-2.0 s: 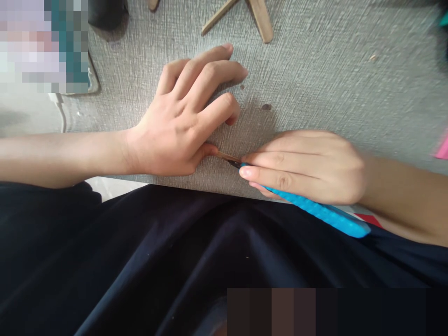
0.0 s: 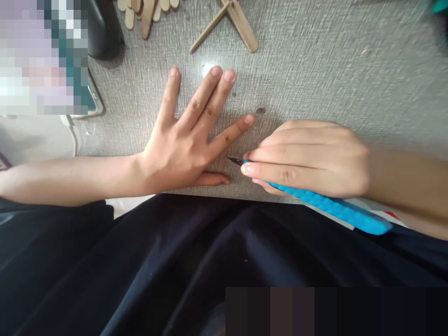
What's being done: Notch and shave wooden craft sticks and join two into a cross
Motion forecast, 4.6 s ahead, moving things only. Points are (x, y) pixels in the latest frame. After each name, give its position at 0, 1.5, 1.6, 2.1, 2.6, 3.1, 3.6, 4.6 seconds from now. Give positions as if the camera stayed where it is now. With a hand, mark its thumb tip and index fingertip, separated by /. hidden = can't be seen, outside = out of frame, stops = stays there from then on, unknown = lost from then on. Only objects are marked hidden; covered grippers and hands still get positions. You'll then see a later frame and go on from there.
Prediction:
blue utility knife: (311, 199) hidden hidden hidden (414, 49) (403, 57) (386, 67) (382, 74)
wooden craft stick: hidden (238, 154) (236, 157) hidden hidden hidden hidden (359, 20)
left hand: (228, 184)/(260, 124) (215, 145)/(219, 144) (215, 142)/(222, 143) unknown

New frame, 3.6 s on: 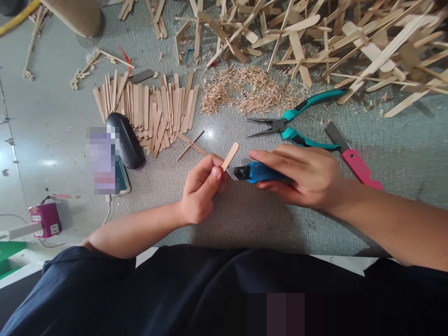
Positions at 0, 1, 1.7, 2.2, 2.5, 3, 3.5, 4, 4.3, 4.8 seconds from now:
blue utility knife: (263, 172) (263, 174) (261, 173) (317, 123) (315, 162) (272, 169) (265, 168) (264, 169) (264, 168) (265, 173)
wooden craft stick: (226, 162) (230, 168) (223, 160) (298, 287) (303, 252) (222, 160) (225, 158) (225, 159) (226, 158) (231, 163)
left hand: (226, 165)/(221, 181) (230, 174)/(221, 191) (222, 168)/(222, 187) (282, 288)/(265, 278) (299, 264)/(270, 250) (222, 163)/(220, 179) (219, 164)/(222, 184) (220, 165)/(221, 185) (221, 164)/(222, 184) (226, 177)/(225, 193)
right hand: (255, 184)/(247, 153) (255, 186)/(244, 157) (252, 187)/(244, 161) (319, 111)/(287, 128) (309, 191)/(268, 155) (264, 184)/(249, 161) (258, 181)/(243, 153) (258, 182)/(243, 153) (258, 182)/(243, 152) (258, 184)/(243, 157)

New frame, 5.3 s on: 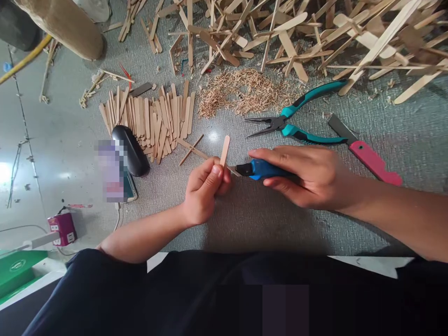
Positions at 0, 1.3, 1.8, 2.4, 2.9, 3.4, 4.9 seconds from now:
left hand: (218, 163)/(221, 185) (223, 164)/(224, 186) (222, 162)/(220, 185) (222, 161)/(219, 185) (222, 162)/(219, 186) (221, 162)/(219, 185) (224, 173)/(227, 194)
right hand: (261, 183)/(245, 152) (258, 169)/(251, 151) (255, 178)/(243, 151) (256, 179)/(245, 153) (257, 179)/(243, 154) (257, 177)/(243, 154) (256, 172)/(246, 153)

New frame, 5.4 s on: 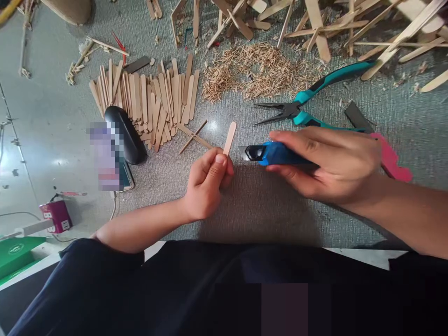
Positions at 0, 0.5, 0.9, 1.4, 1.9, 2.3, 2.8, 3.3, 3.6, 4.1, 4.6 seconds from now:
blue utility knife: (279, 154) (274, 158) (274, 158) (276, 161) (276, 166) (273, 155) (274, 159) (276, 160) (277, 160) (278, 156) (281, 156)
wooden craft stick: (227, 147) (231, 147) (231, 148) (236, 151) (236, 152) (235, 147) (230, 145) stops
left hand: (224, 153)/(226, 176) (226, 157)/(228, 179) (226, 156)/(227, 180) (233, 163)/(225, 184) (232, 169)/(229, 186) (238, 160)/(231, 179) (227, 155)/(225, 167) (229, 158)/(220, 172) (233, 167)/(222, 172) (232, 159)/(225, 169) (229, 156)/(225, 169)
right hand: (267, 163)/(263, 134) (264, 170)/(251, 141) (265, 170)/(250, 143) (268, 171)/(246, 151) (268, 175)/(243, 161) (274, 168)/(278, 180) (261, 174)/(251, 149) (262, 175)/(253, 151) (260, 173)/(255, 151) (263, 154)/(266, 142) (260, 164)/(263, 138)

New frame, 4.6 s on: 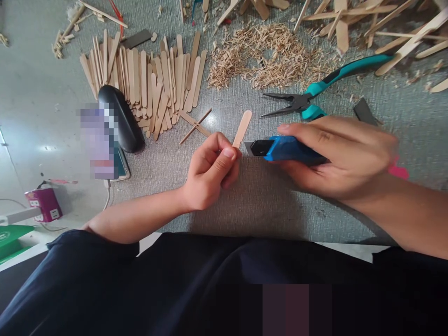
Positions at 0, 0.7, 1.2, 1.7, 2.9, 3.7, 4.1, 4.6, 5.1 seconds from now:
blue utility knife: (288, 149) (283, 152) (282, 154) (280, 160) (284, 147) (286, 146) (285, 146) (285, 147) (280, 154)
wooden craft stick: (239, 136) (240, 136) (241, 138) (243, 147) (250, 128) (249, 128) (248, 127) (249, 128) (249, 138)
left hand: (237, 146)/(230, 160) (239, 148)/(225, 161) (240, 151)/(224, 162) (242, 160)/(227, 168) (246, 142)/(237, 143) (245, 138)/(235, 141) (248, 141)/(233, 136) (246, 140)/(236, 135) (249, 157)/(235, 148)
right hand: (264, 158)/(272, 129) (270, 167)/(260, 137) (273, 167)/(258, 141) (273, 170)/(249, 148) (266, 159)/(271, 129) (265, 160)/(266, 129) (264, 159)/(265, 132) (273, 163)/(260, 138) (273, 165)/(253, 143)

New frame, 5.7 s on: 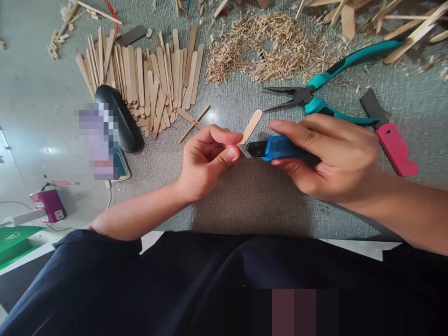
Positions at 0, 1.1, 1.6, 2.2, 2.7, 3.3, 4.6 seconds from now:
blue utility knife: (281, 148) (287, 140) (282, 140) (287, 139) (282, 143) (283, 141) (283, 146)
wooden craft stick: (249, 131) (238, 122) (239, 122) (240, 123) stops
left hand: (249, 153)/(235, 143) (240, 134)/(229, 134) (240, 136)/(229, 135) (242, 134)/(229, 137) (244, 136)/(229, 138) (243, 136)/(229, 138) (249, 140)/(231, 139)
right hand: (266, 155)/(264, 124) (267, 158)/(271, 122) (268, 156)/(269, 122) (278, 155)/(266, 127) (271, 158)/(262, 133) (272, 156)/(262, 130) (277, 162)/(262, 142)

